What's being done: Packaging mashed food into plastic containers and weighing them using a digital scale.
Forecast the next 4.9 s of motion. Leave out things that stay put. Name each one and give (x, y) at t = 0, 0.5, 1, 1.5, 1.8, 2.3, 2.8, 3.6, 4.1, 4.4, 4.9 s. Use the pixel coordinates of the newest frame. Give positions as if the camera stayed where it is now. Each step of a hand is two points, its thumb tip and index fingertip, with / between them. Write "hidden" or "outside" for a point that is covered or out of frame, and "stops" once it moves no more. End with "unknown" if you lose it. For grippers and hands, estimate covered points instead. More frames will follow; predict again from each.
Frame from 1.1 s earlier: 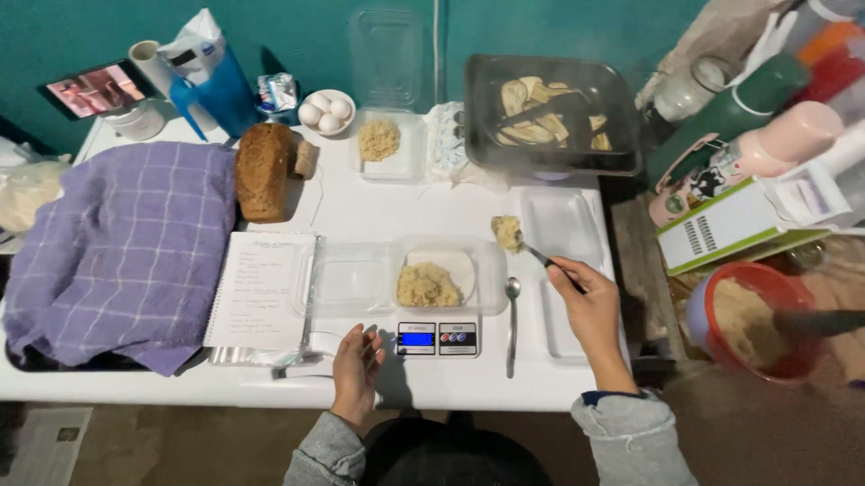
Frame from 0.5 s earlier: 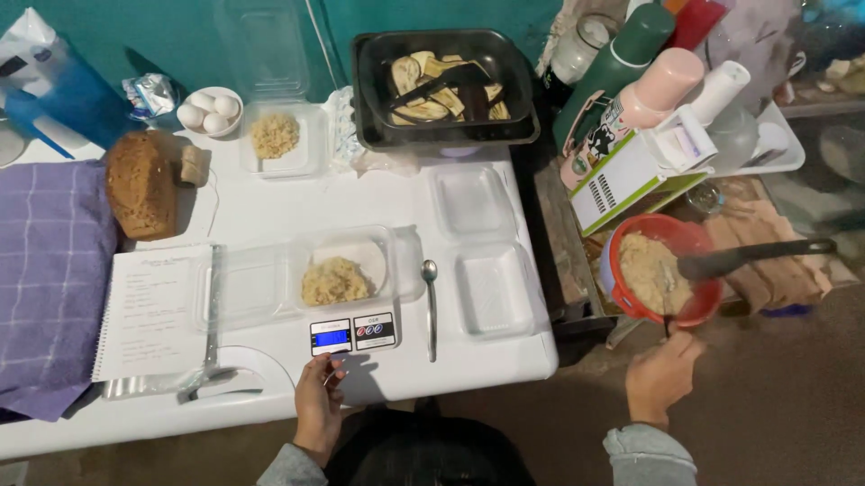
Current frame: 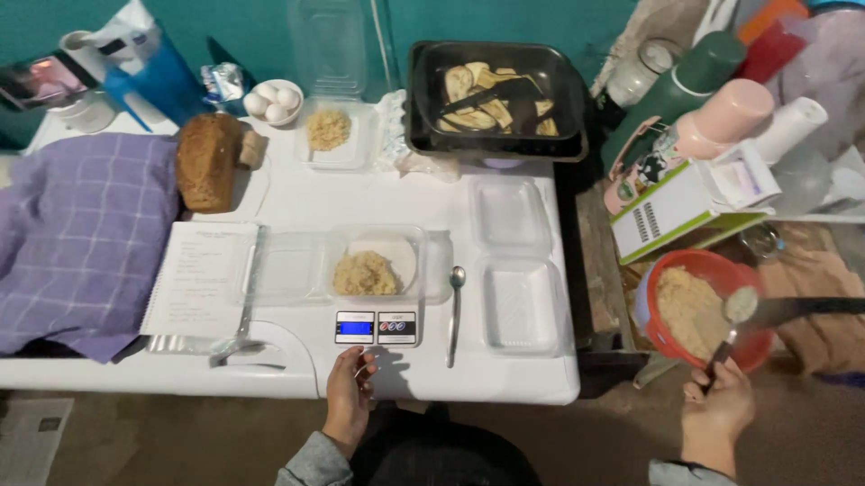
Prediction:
metal serving spoon with dark handle: (729, 337) (599, 240) (382, 278) (383, 251) (380, 248) (387, 262) (398, 274) (381, 272) (389, 266) (399, 261) (654, 284)
left hand: (353, 353)/(359, 351) (337, 353)/(341, 352) (336, 300)/(338, 295) (334, 298)/(336, 294) (334, 298)/(335, 293) (337, 300)/(336, 294) (339, 299)/(338, 293) (337, 298)/(335, 292) (336, 296)/(337, 291) (327, 301)/(332, 296) (285, 333)/(291, 328)
right hand: (722, 363)/(722, 355) (599, 277)/(599, 264) (406, 287)/(394, 276) (403, 264)/(395, 255) (401, 263)/(394, 254) (404, 278)/(397, 267) (411, 293)/(408, 278) (400, 289)/(393, 277) (406, 279)/(398, 268) (417, 275)/(416, 261) (655, 316)/(672, 310)

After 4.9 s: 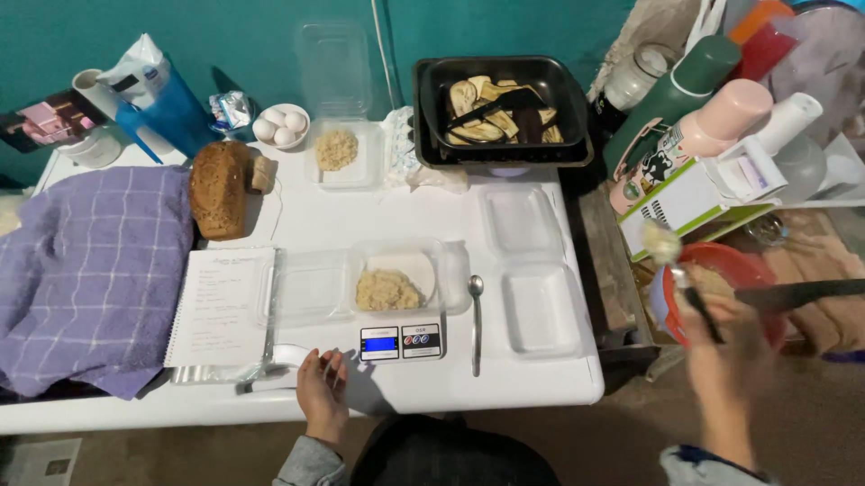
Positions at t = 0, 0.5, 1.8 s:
left hand: (313, 356)/(318, 350) (332, 360)/(294, 361) (327, 327)/(326, 321)

